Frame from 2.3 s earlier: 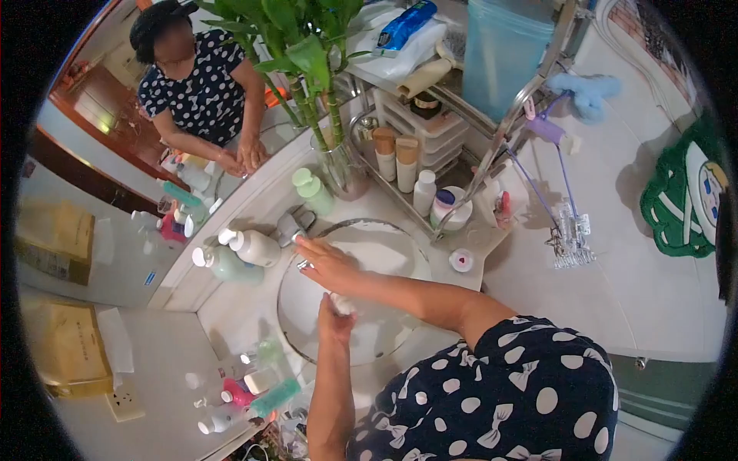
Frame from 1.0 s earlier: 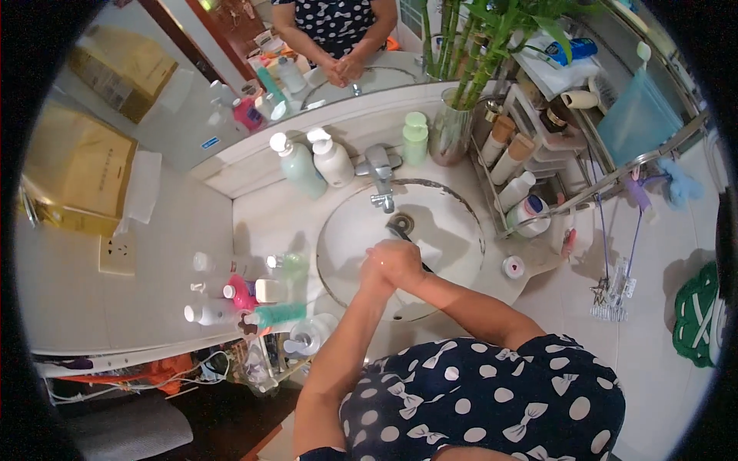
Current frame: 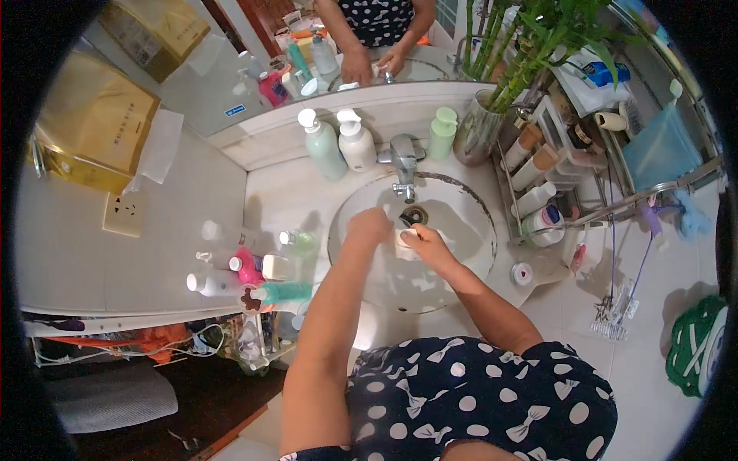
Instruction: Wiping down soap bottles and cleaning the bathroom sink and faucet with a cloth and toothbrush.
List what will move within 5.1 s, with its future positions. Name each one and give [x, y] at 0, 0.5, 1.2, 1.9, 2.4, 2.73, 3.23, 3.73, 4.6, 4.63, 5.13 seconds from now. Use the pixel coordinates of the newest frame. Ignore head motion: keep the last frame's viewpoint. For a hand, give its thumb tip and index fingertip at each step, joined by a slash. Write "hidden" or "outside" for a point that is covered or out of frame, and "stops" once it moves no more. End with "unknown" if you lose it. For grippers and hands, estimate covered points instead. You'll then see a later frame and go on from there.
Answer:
mint green pump bottle: [324, 149] [325, 147] [312, 151] [365, 172] [386, 219] [397, 238] [393, 194] [331, 174] [352, 155] [346, 158] [351, 210]
small white cloth: [406, 243] [404, 246] [399, 253] [352, 170] [410, 162] [430, 157] [411, 156] [383, 189] [405, 195] [397, 200] [379, 165]
left hand: [389, 224]/[379, 221] [335, 157]/[296, 148] [325, 155]/[300, 151] [377, 202]/[359, 176] [386, 242]/[373, 189] [370, 249]/[382, 198] [417, 242]/[357, 154] [332, 188]/[326, 155] [337, 176]/[318, 150] [340, 179]/[318, 150] [315, 206]/[342, 166]
right hand: [404, 236]/[405, 240] [399, 252]/[398, 243] [405, 264]/[402, 254] [361, 211]/[358, 192] [404, 165]/[374, 156] [414, 175]/[374, 154] [380, 147]/[375, 118] [370, 203]/[374, 156] [384, 198]/[396, 166] [376, 210]/[394, 169] [356, 177]/[357, 108]

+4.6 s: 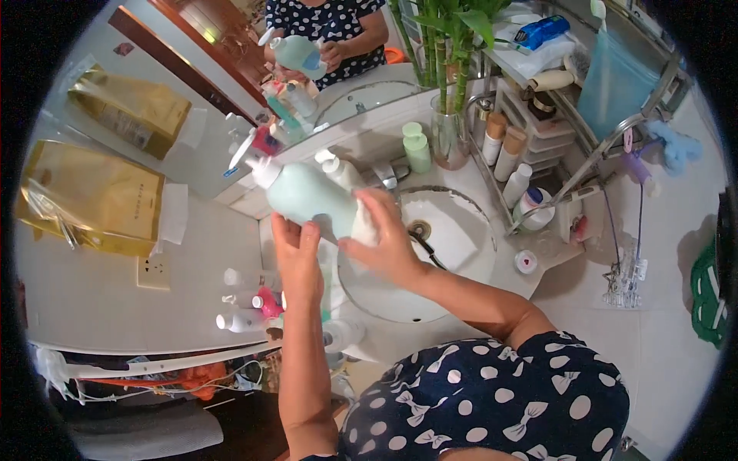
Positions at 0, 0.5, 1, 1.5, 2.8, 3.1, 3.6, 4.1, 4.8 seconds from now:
mint green pump bottle: [312, 199] [324, 241] [280, 235] [282, 230] [293, 234] stops
small white cloth: [363, 224] [327, 201] [357, 262] [368, 256] [388, 265] [391, 266] [388, 267] [391, 262] [394, 270]
left hand: [307, 218]/[292, 198] [287, 245]/[313, 206] [223, 241]/[282, 181] [212, 244]/[284, 166] [218, 247]/[290, 165] [220, 247]/[293, 165] [216, 250]/[287, 165] [220, 249]/[293, 166] [215, 253]/[290, 162]
right hand: [346, 237]/[355, 198] [308, 217]/[301, 160] [343, 287]/[342, 219] [344, 288]/[347, 212] [357, 310]/[362, 220] [363, 307]/[364, 221] [361, 311]/[359, 222] [363, 296]/[364, 221] [366, 310]/[368, 222]

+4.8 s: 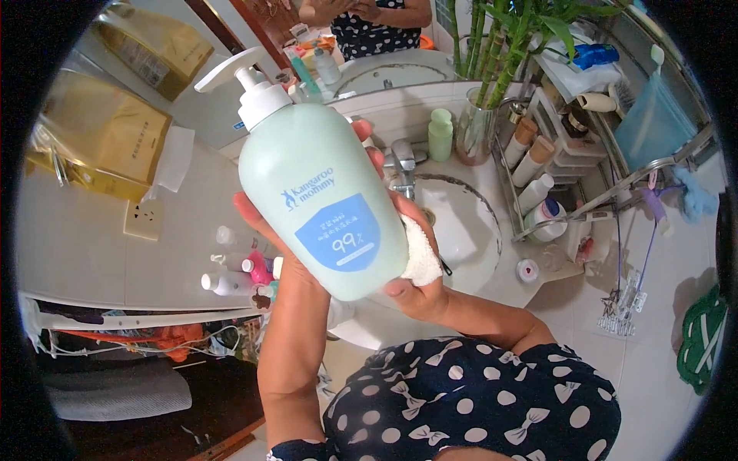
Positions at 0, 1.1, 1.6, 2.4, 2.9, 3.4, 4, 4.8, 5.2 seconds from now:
mint green pump bottle: [319, 197] [314, 199] [309, 200] [313, 199] [375, 214] [301, 210] [274, 225] [267, 233] [263, 231]
small white cloth: [420, 254] [417, 256] [413, 257] [414, 256] [441, 219] [395, 231] [345, 195] [326, 238] [327, 211]
left hand: [222, 202]/[329, 115] [217, 205]/[318, 112] [216, 216]/[321, 114] [223, 209]/[326, 114] [341, 207]/[339, 178] [303, 206]/[280, 178] [281, 221]/[265, 211] [262, 242]/[253, 228] [238, 281]/[224, 256]
right hand: [383, 292]/[398, 197] [379, 296]/[393, 199] [369, 296]/[393, 201] [372, 296]/[394, 201] [431, 222]/[409, 197] [400, 224]/[390, 217] [339, 203]/[339, 195] [332, 247]/[321, 235] [330, 217]/[322, 210]

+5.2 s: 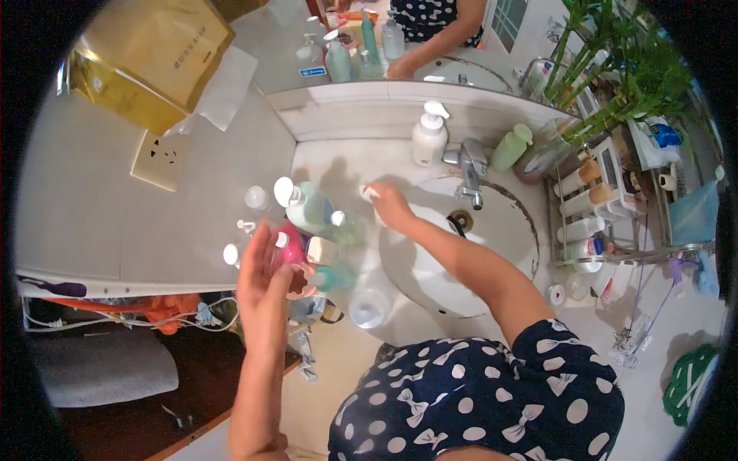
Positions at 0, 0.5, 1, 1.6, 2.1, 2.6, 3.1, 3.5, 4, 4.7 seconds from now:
white pump bottle: [429, 138] [429, 138] [429, 138] [431, 140] [423, 137] [354, 168] [384, 231] [358, 259] stops
small white cloth: [369, 195] [296, 153] [369, 138] hidden hidden [429, 145] [419, 149] [419, 156] [417, 212] [444, 259]
left hand: [283, 268]/[263, 233] [255, 353]/[243, 339] [260, 340]/[250, 324] [430, 138]/[439, 107] [405, 114]/[417, 103] [354, 152]/[368, 139] [360, 231]/[378, 212] [340, 264]/[354, 250] [338, 277]/[359, 257] [330, 278]/[368, 229]
right hand: [371, 201]/[364, 192] [314, 173]/[305, 165] [373, 162]/[372, 149] [393, 190]/[389, 176] [395, 189]/[396, 173] [407, 165]/[409, 155] [406, 177]/[408, 168] [414, 185]/[410, 177] [416, 224]/[408, 217] [443, 264]/[440, 257]

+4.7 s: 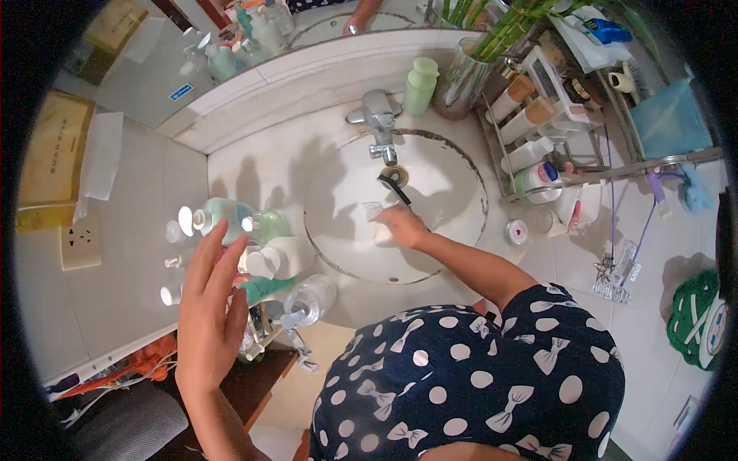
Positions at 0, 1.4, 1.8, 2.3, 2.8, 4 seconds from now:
small white cloth: [378, 224] [386, 241] [386, 241] [375, 240] [374, 184] [301, 153]
left hand: [230, 297]/[242, 239] [375, 334]/[385, 305] [366, 335]/[373, 307] [355, 340]/[363, 313] [305, 374]/[302, 345] [261, 374]/[251, 350]
right hand: [387, 226]/[382, 219] [380, 120]/[379, 118] [379, 113]/[379, 117] [378, 235]/[375, 225] [381, 167]/[384, 160] [304, 163]/[307, 147]

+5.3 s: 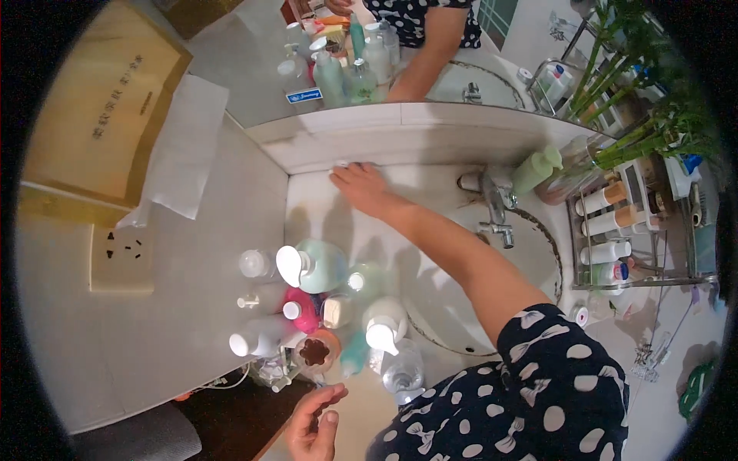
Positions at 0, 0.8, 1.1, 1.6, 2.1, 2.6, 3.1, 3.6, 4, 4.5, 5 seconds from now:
small white cloth: [345, 166] [435, 288] stops
black cleaning toothbrush: [525, 301] [525, 301] [503, 277] [494, 276] [428, 187] [409, 175] [391, 179] [364, 176] [398, 172] [363, 176] [318, 179]
left hand: [336, 412]/[329, 393] [375, 435]/[370, 410] [365, 445]/[357, 419] [262, 440]/[254, 417] [122, 365]/[121, 346] [124, 354]/[122, 335] [121, 352]/[119, 332] [122, 352]/[119, 332] [121, 356]/[118, 336] stops
right hand: [349, 187]/[335, 176] [434, 289]/[432, 278] [474, 283]/[475, 274] [490, 285]/[485, 271] [438, 171]/[433, 169] [429, 173]/[425, 169] [415, 177]/[415, 177] [384, 173]/[386, 173] [420, 172]/[419, 172] [388, 176]/[391, 176] [348, 177]/[349, 176]

